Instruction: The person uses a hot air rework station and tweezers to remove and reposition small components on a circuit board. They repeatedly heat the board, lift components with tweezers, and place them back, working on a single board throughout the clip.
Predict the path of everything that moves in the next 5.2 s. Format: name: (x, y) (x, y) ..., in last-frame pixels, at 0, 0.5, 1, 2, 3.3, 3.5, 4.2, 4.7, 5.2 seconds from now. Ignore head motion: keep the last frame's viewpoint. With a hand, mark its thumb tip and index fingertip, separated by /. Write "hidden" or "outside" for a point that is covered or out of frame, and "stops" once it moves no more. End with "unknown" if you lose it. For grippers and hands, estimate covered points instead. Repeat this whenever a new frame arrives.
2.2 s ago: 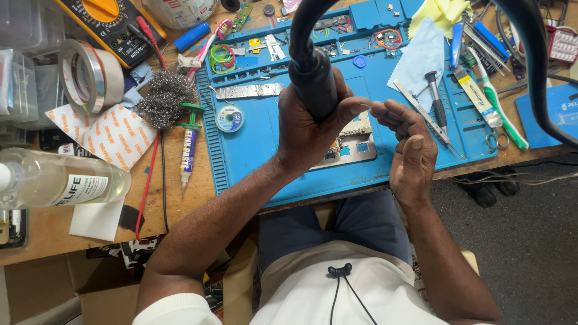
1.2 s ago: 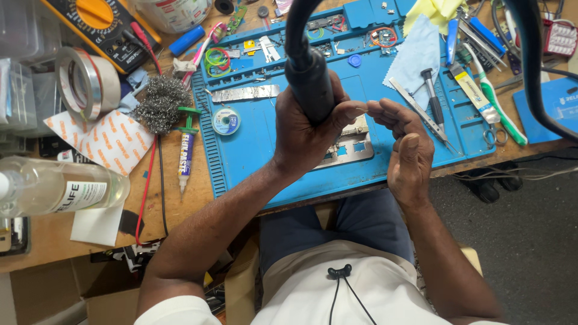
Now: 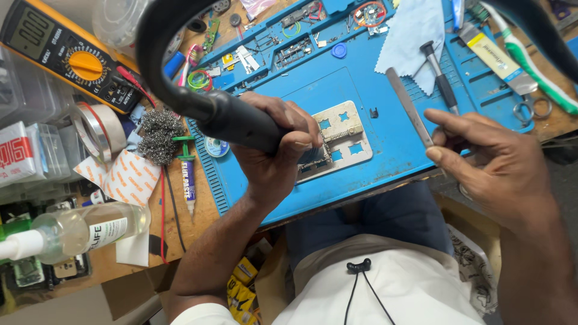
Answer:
black hot air rework handpiece: (247, 125) (251, 111) (248, 111) (245, 115) (246, 139) (246, 140) (246, 139) (244, 142) (251, 141)
silver metal tweezers: (412, 111) (419, 167) (415, 135) (393, 121) (392, 119) (392, 121) (394, 131) (392, 126) (393, 125)
left hand: (306, 138)/(283, 120) (304, 120)/(279, 108) (302, 121)/(277, 106) (303, 127)/(281, 115) (306, 148)/(282, 126) (305, 148)/(280, 127) (306, 148)/(280, 128) (305, 152)/(279, 131) (309, 154)/(284, 131)
right hand: (433, 154)/(432, 113) (404, 200)/(402, 174) (373, 146)/(387, 130) (358, 137)/(371, 124) (360, 134)/(370, 123) (358, 137)/(370, 125) (363, 135)/(364, 131) (365, 130)/(363, 129) (365, 130)/(363, 129)

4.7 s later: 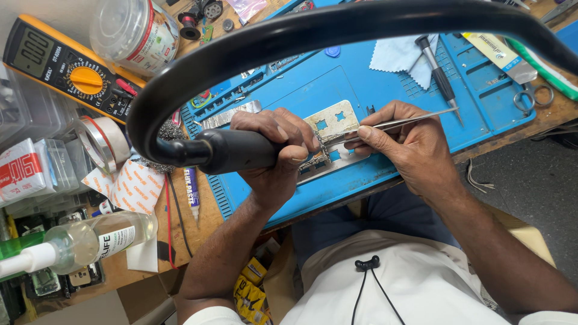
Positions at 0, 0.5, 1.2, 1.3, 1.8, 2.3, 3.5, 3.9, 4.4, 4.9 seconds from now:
silver metal tweezers: (391, 124) (392, 123) (391, 124) (391, 123) (393, 133) (393, 146) (442, 142) (413, 149) (379, 148) (367, 148)
right hand: (364, 129)/(361, 129) (363, 130)/(362, 128) (364, 131)/(362, 129) (364, 130)/(363, 129) (365, 139)/(366, 135) (364, 155)/(365, 148) (465, 164)/(453, 137) (416, 161)/(409, 145) (384, 158)/(380, 142) (373, 158)/(366, 144)

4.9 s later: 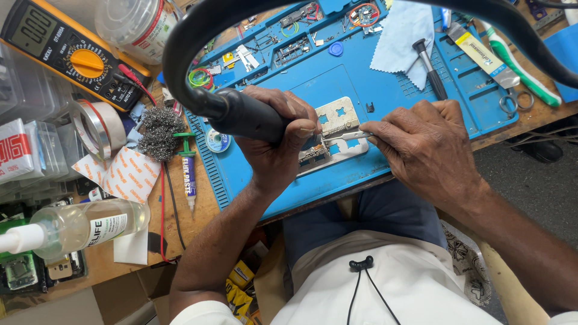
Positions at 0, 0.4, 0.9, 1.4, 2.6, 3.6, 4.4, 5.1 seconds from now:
left hand: (310, 124)/(285, 108) (311, 125)/(287, 109) (309, 124)/(285, 109) (310, 124)/(287, 108) (306, 119)/(282, 104) (301, 115)/(277, 102) (304, 116)/(279, 104) (312, 123)/(286, 108)
right hand: (372, 144)/(366, 131) (372, 145)/(366, 130) (371, 142)/(362, 128) (371, 139)/(364, 127) (367, 135)/(365, 123) stops

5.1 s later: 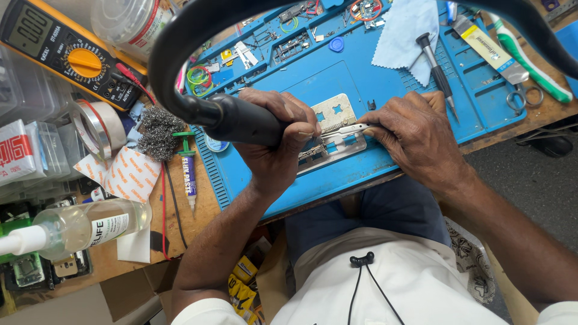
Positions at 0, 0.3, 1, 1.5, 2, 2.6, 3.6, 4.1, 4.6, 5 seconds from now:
black hot air rework handpiece: (247, 123) (247, 123) (250, 122) (258, 121) (258, 119) (259, 128) (253, 127) (245, 122) (250, 118) (250, 117)
left hand: (309, 129)/(283, 113) (306, 129)/(282, 112) (311, 131)/(286, 114) (316, 131)/(291, 114) (315, 129)/(291, 113) (323, 137)/(296, 121) (317, 136)/(290, 119) (308, 123)/(280, 109) stops

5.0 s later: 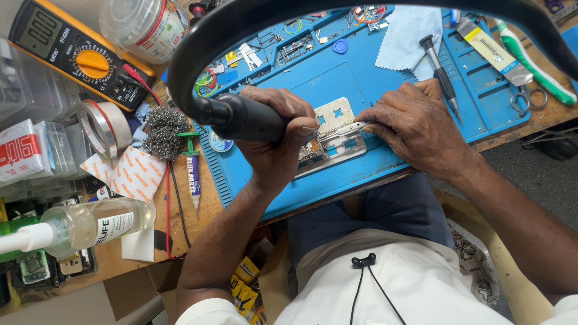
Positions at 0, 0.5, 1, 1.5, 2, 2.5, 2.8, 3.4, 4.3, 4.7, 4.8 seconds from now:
black hot air rework handpiece: (254, 120) (255, 117) (255, 118) (256, 117) (255, 109) (257, 104) (256, 103) (258, 105) (254, 112) stops

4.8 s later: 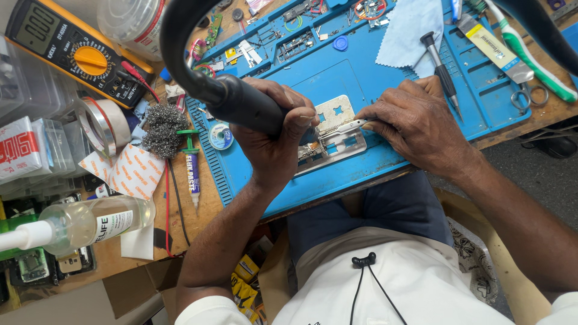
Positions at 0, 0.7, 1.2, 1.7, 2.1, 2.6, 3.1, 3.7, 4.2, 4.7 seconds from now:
left hand: (308, 114)/(287, 102) (302, 107)/(282, 98) (303, 103)/(280, 97) (303, 107)/(281, 97) (306, 113)/(284, 100) (305, 110)/(283, 99) (302, 106)/(282, 99) (300, 106)/(279, 97) (304, 110)/(285, 101) (304, 108)/(283, 97)

